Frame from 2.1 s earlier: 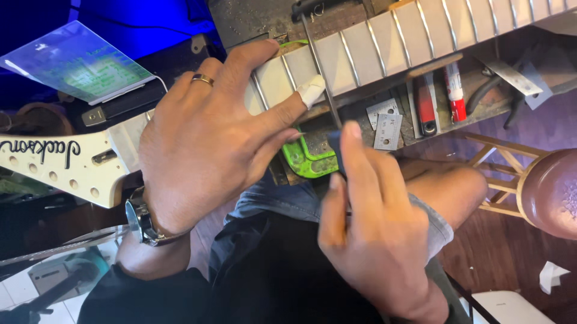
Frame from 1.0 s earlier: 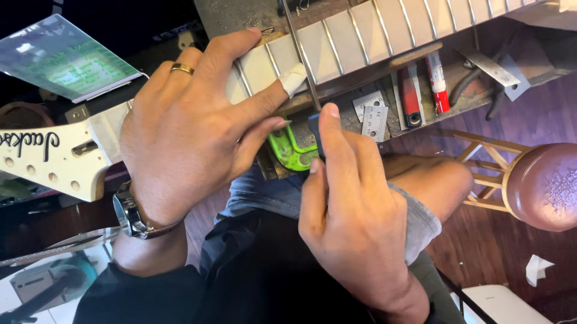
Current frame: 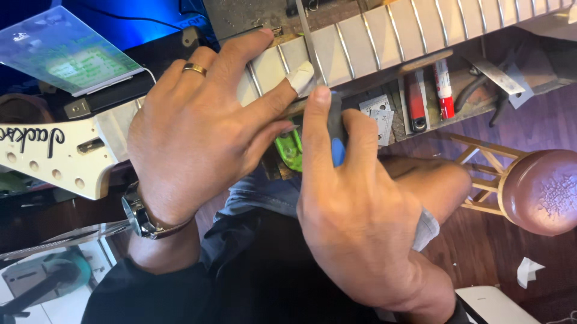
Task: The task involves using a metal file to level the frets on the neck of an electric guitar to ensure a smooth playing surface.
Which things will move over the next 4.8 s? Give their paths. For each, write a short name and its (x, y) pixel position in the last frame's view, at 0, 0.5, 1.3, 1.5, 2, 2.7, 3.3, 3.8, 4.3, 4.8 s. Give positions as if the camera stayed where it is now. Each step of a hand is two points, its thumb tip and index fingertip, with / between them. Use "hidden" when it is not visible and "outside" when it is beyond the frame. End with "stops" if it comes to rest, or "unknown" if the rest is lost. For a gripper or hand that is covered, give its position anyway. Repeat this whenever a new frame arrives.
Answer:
metal file with black and blue handle: (319, 76) (319, 77) (334, 105) (340, 128) (372, 106) (467, 182) (460, 185) (421, 176) (352, 151) (347, 145)
left hand: (292, 120)/(285, 87) (293, 117)/(282, 86) (285, 101)/(299, 95) (287, 110)/(296, 96) (291, 120)/(288, 96) (295, 118)/(294, 86) (309, 119)/(289, 34) (276, 132)/(297, 120) (285, 115)/(287, 107) (288, 103)/(288, 103)
right hand: (346, 143)/(329, 95) (333, 145)/(327, 92) (346, 173)/(358, 131) (348, 194)/(364, 152) (380, 182)/(399, 135) (449, 229)/(476, 204) (434, 224)/(461, 206) (411, 228)/(435, 200) (379, 214)/(376, 171) (364, 202)/(363, 164)

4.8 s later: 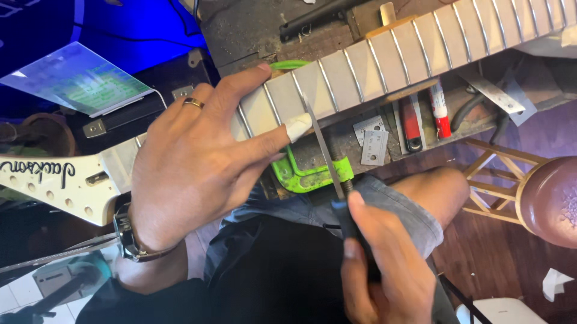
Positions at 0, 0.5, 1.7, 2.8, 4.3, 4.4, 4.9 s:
metal file with black and blue handle: (334, 180) (335, 186) (337, 188) (310, 118) (332, 174) (321, 146) (317, 134)
left hand: (278, 140)/(278, 140) (275, 145)/(277, 130) (265, 138)/(286, 135) (274, 145)/(274, 132) stops
right hand: (351, 235)/(349, 199) (349, 241)/(344, 203) (354, 243)/(358, 209) (325, 185)/(329, 139) (349, 231)/(352, 190) (341, 209)/(345, 165) (338, 194)/(339, 149)

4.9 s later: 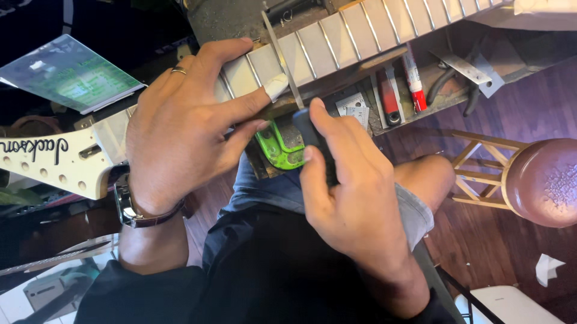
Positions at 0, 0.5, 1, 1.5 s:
metal file with black and blue handle: (297, 95) (298, 98) (354, 130) (354, 146)
left hand: (263, 118)/(262, 103) (264, 123)/(249, 89) (274, 124)/(278, 84) (263, 124)/(258, 95)
right hand: (319, 153)/(317, 109) (318, 155)/(316, 110) (364, 190)/(376, 149) (365, 206)/(373, 165)

